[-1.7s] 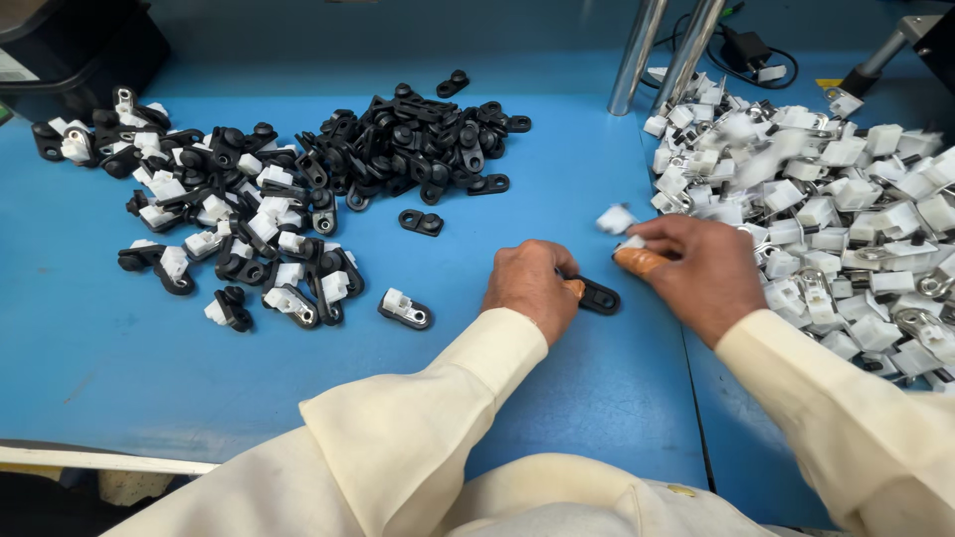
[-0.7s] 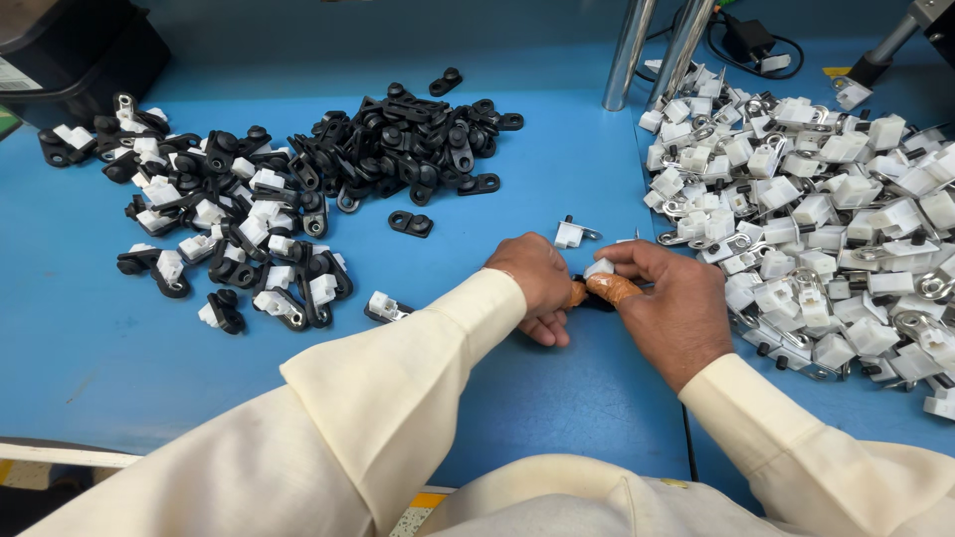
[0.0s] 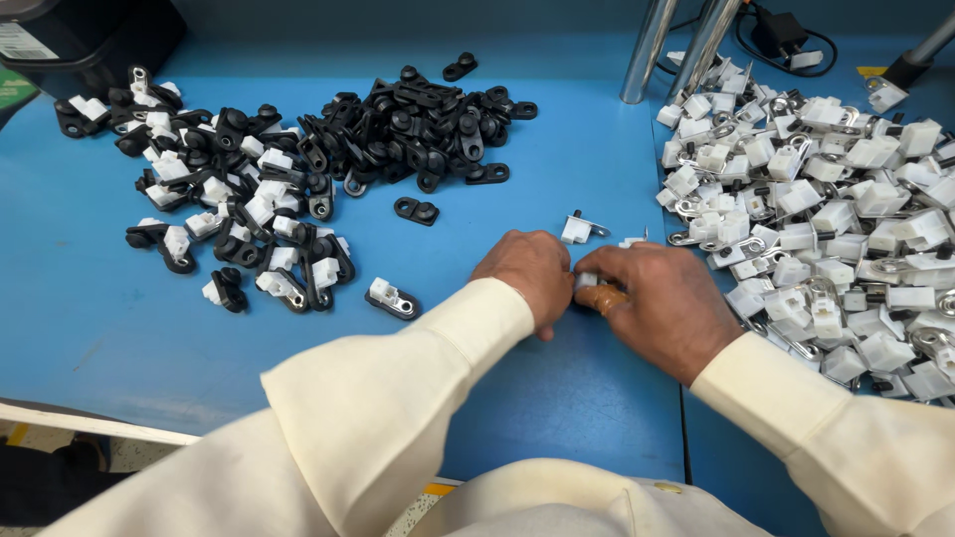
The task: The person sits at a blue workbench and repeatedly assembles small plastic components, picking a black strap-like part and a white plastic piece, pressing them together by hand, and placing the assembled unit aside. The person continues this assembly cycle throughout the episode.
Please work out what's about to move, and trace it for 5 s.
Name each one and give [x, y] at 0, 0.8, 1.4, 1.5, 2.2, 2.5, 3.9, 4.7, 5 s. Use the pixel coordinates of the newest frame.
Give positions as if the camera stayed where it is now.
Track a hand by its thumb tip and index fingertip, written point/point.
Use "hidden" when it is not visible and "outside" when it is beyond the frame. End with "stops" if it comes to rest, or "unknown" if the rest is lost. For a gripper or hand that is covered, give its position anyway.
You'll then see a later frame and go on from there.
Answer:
black strap-like plastic part: [582, 298] [608, 291] [594, 288] [590, 292] [587, 279] [581, 272] [609, 291] [592, 289] [600, 286]
white plastic piece with metal tab: [588, 279] [604, 262] [599, 261] [597, 269] [583, 255] [585, 248] [608, 262] [592, 267] [586, 254]
left hand: [560, 278]/[560, 294] [586, 282]/[581, 296] [565, 276]/[573, 308] [571, 275]/[576, 304] [572, 289]/[567, 294] [590, 304]/[580, 294] [581, 289]/[569, 290] [559, 274]/[573, 286] [572, 266]/[558, 259]
right hand: [591, 293]/[587, 271] [613, 267]/[598, 250] [604, 271]/[597, 239] [604, 276]/[593, 248] [585, 268]/[576, 243] [595, 262]/[583, 237] [634, 279]/[608, 244] [605, 275]/[587, 249] [592, 263]/[578, 243]

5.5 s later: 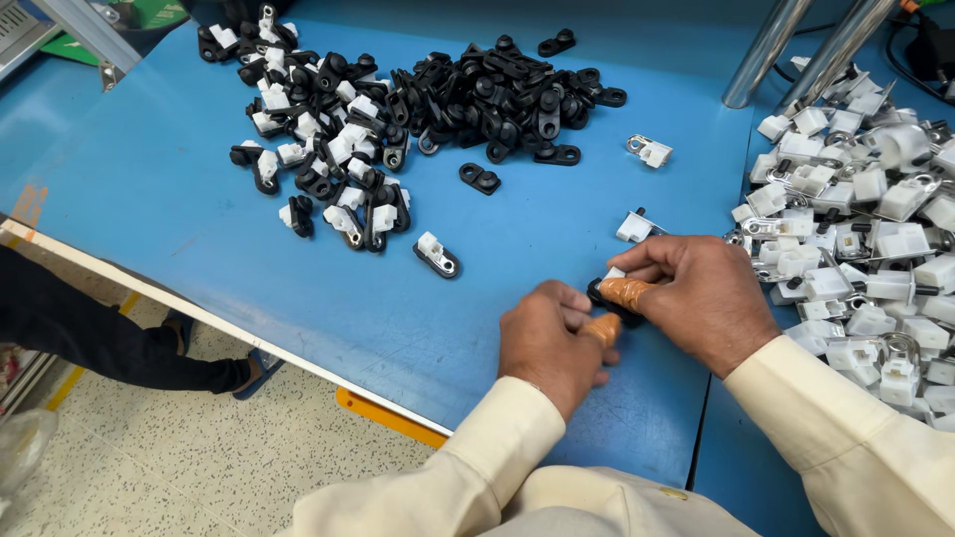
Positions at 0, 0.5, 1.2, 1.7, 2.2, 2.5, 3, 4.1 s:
black strap-like plastic part: [612, 303] [615, 306] [612, 314] [602, 299] [574, 276] [575, 282] [567, 294] [551, 308]
white plastic piece with metal tab: [613, 276] [613, 274] [614, 296] [613, 308] [577, 274] [576, 279] [565, 289] [544, 298]
left hand: [604, 327]/[591, 310] [606, 301]/[596, 304] [594, 328]/[590, 313] [612, 319]/[604, 327] [580, 302]/[577, 300] [572, 316]/[577, 306] [570, 322]/[576, 323] [538, 319]/[556, 281]
right hand: [614, 291]/[619, 268] [627, 286]/[616, 263] [632, 277]/[616, 274] [602, 285]/[617, 297] [609, 274]/[608, 275] [598, 279]/[595, 291] [596, 298]/[585, 299] [577, 317]/[574, 322]

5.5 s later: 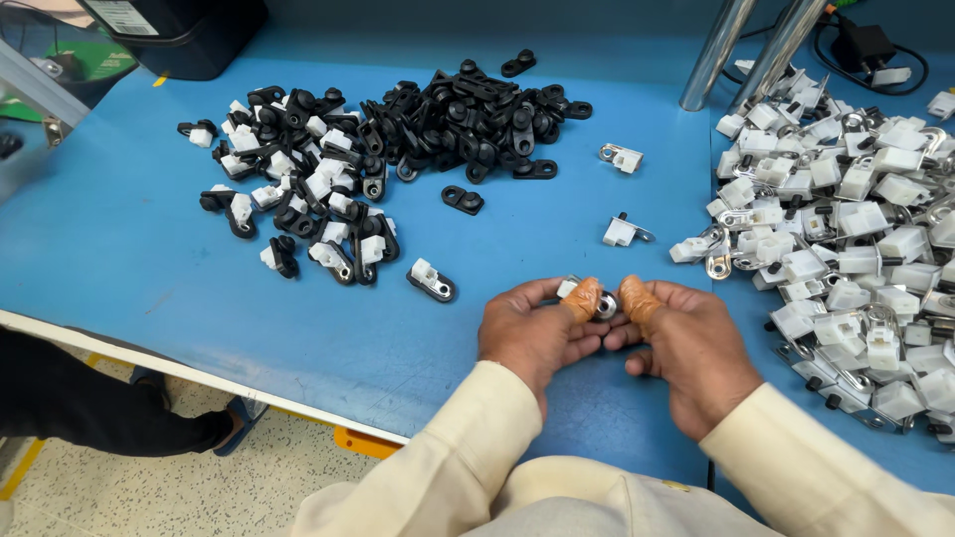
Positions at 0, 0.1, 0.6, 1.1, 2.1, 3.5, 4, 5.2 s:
black strap-like plastic part: [592, 301] [592, 299] [616, 305] [610, 305] [594, 293] [597, 297] [591, 293] [591, 288]
white plastic piece with metal tab: [573, 291] [570, 290] [615, 294] [604, 278] [589, 299] [597, 301] [596, 298] [589, 283]
left hand: [582, 303]/[578, 283] [574, 305]/[576, 290] [590, 302]/[598, 310] [595, 295]/[617, 301] [598, 313]/[589, 293] [611, 319]/[601, 298] [611, 315]/[596, 300] [572, 290]/[586, 284]
right hand: [623, 290]/[611, 309] [626, 292]/[611, 307] [627, 281]/[620, 282] [624, 286]/[627, 297] [633, 282]/[626, 294] [626, 286]/[618, 287] [626, 287]/[618, 288] [610, 273]/[614, 265]

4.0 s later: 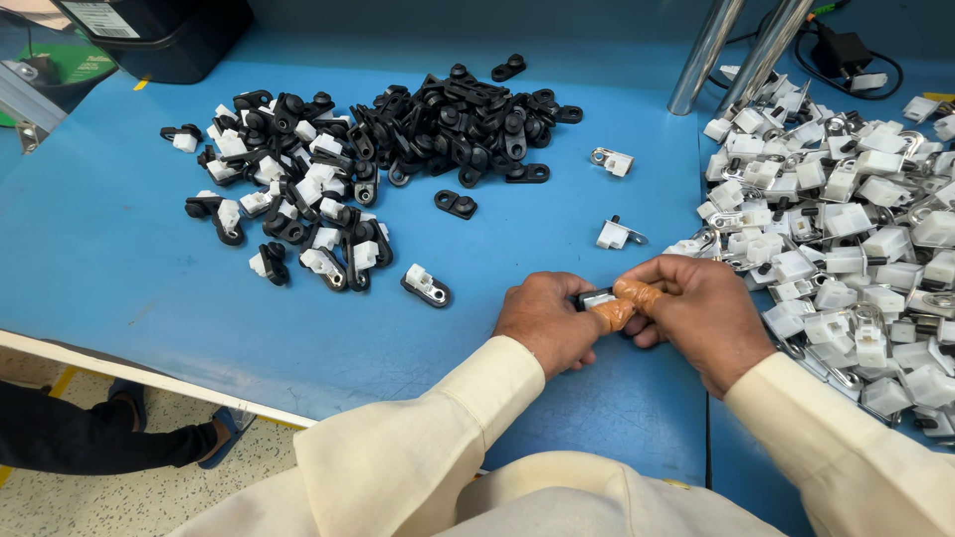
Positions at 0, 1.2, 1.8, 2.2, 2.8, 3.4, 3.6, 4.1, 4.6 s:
black strap-like plastic part: [594, 297] [599, 290] [601, 277] [597, 277] [569, 288] [388, 215] stops
white plastic piece with metal tab: [598, 301] [598, 284] [597, 278] [595, 281] [579, 279] [480, 242] [449, 230] [376, 203] [376, 203]
black strap-like plastic part: [455, 203] [455, 203] [455, 203] [455, 203] [455, 203] [455, 203] [456, 203] [465, 191] [577, 277]
white plastic piece with metal tab: [613, 236] [613, 236] [613, 236] [613, 236] [613, 236] [591, 258] [583, 266] [629, 289] [657, 298]
left hand: [613, 318]/[597, 303] [575, 295]/[588, 288] [572, 292]/[586, 280] [580, 290]/[578, 274] [556, 293]/[560, 262] [380, 198]/[382, 171] [446, 213]/[443, 184] [482, 210]/[469, 184] [552, 271]/[563, 255]
right hand: [627, 290]/[618, 291] [612, 276]/[615, 268] [616, 293]/[616, 276] [611, 299]/[608, 262] [604, 284]/[596, 282] [589, 240]/[594, 214] [576, 277]/[568, 248] [616, 308]/[632, 268] [646, 314]/[658, 278]

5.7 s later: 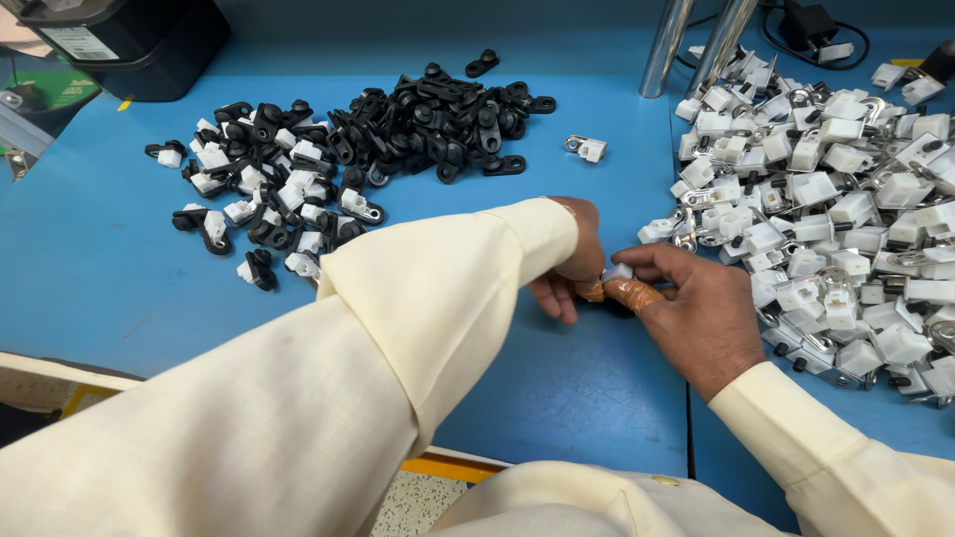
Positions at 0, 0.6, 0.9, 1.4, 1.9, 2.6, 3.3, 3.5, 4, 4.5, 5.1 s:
black strap-like plastic part: [613, 303] [610, 298] [607, 293] [598, 290] [608, 292] [603, 297] [611, 283] [614, 282] [623, 278] [619, 291] [605, 290]
white plastic piece with metal tab: [618, 274] [617, 274] [617, 273] [609, 268] [614, 270] [608, 275] [609, 266] [613, 263] [626, 255] [620, 265] [602, 272]
left hand: [583, 286]/[571, 286] [591, 277]/[571, 290] [575, 269]/[572, 293] [596, 252]/[578, 262] [575, 281]/[576, 283] [582, 275]/[565, 286] [599, 309]/[583, 282] [613, 302]/[593, 302] [597, 283]/[583, 285] [585, 286]/[586, 299] [572, 273]/[579, 286]
right hand: [628, 290]/[621, 257] [626, 290]/[621, 258] [633, 289]/[616, 257] [634, 288]/[608, 249] [631, 290]/[614, 256] [628, 295]/[605, 261] [615, 275]/[610, 249] [625, 273]/[614, 247] [630, 269]/[624, 250] [625, 279]/[622, 251] [606, 283]/[596, 259]

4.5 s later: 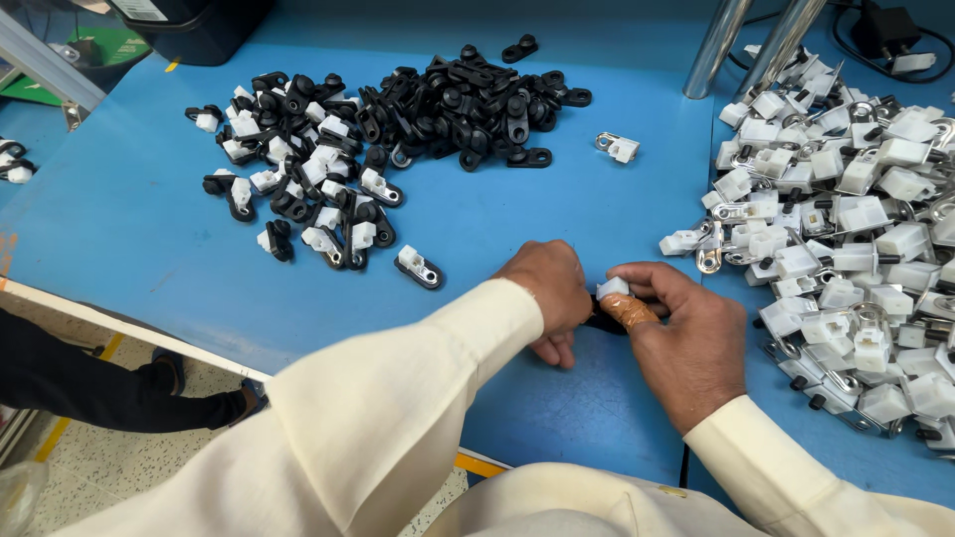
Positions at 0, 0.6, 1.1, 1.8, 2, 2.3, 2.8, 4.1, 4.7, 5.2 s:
black strap-like plastic part: [603, 318] [589, 316] [591, 309] [601, 311] [599, 312] [590, 313] [581, 303] [574, 295] [570, 281] [566, 272]
white plastic piece with metal tab: [612, 288] [592, 293] [592, 284] [599, 283] [597, 279] [590, 298] [589, 302] [568, 285] [564, 273] [556, 264]
left hand: [571, 306]/[572, 319] [559, 291]/[566, 305] [577, 319]/[570, 309] [573, 305]/[578, 301] [568, 299]/[583, 303] [567, 315]/[570, 312] [582, 307]/[580, 316] [577, 310]/[558, 274] [574, 298]/[556, 262] [571, 287]/[548, 259]
right hand: [615, 303]/[616, 273] [594, 305]/[588, 279] [587, 295]/[594, 272] [611, 288]/[596, 268] [606, 290]/[596, 263] [595, 286]/[587, 279] [595, 283]/[595, 294] [606, 283]/[588, 289] [600, 280]/[589, 297] [603, 267]/[588, 286]

